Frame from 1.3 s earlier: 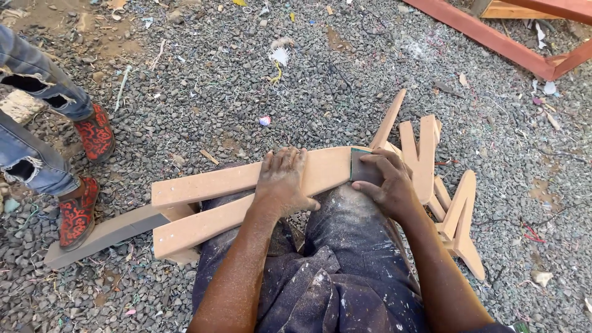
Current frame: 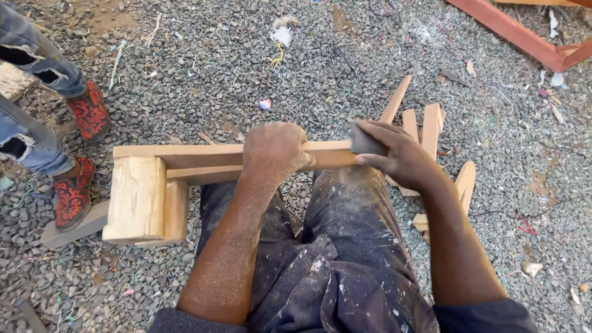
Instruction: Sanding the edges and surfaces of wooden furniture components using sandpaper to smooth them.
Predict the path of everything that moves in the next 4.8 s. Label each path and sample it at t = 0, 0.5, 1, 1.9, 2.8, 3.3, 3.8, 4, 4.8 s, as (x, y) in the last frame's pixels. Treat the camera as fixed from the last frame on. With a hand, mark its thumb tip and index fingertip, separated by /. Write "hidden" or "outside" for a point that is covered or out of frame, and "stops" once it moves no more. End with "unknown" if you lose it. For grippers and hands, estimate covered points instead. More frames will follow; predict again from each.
small dark sandpaper piece: (365, 142) (352, 140) (320, 128) hidden (317, 155) (358, 148) (327, 147) (314, 147) (370, 154)
left hand: (301, 151)/(299, 154) (302, 154)/(294, 153) (303, 154)/(297, 152) (299, 155)/(294, 155) (295, 152)/(292, 155) (297, 155)/(293, 156) (297, 152)/(294, 151) (290, 144)/(292, 150) (301, 154)/(292, 146)
right hand: (354, 162)/(359, 124) (336, 153)/(343, 131) (302, 130)/(327, 122) (354, 111)/(369, 120) (299, 118)/(309, 126) (319, 134)/(318, 132) (347, 115)/(342, 119) (305, 115)/(313, 126) (362, 115)/(363, 137)

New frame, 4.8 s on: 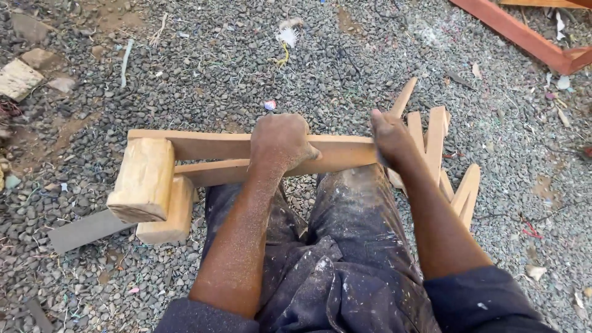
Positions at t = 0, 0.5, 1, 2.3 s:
forked wooden furniture leg with end blocks: (247, 150) (250, 152) (250, 154) (276, 179)
small dark sandpaper piece: (379, 154) (338, 147) (384, 137) (378, 183)
left hand: (310, 152)/(301, 144) (307, 146)/(303, 145) (307, 151)/(305, 148) (301, 178)/(298, 170)
right hand: (372, 113)/(372, 136) (309, 112)/(317, 126) (379, 122)/(375, 134) (368, 149)/(374, 150)

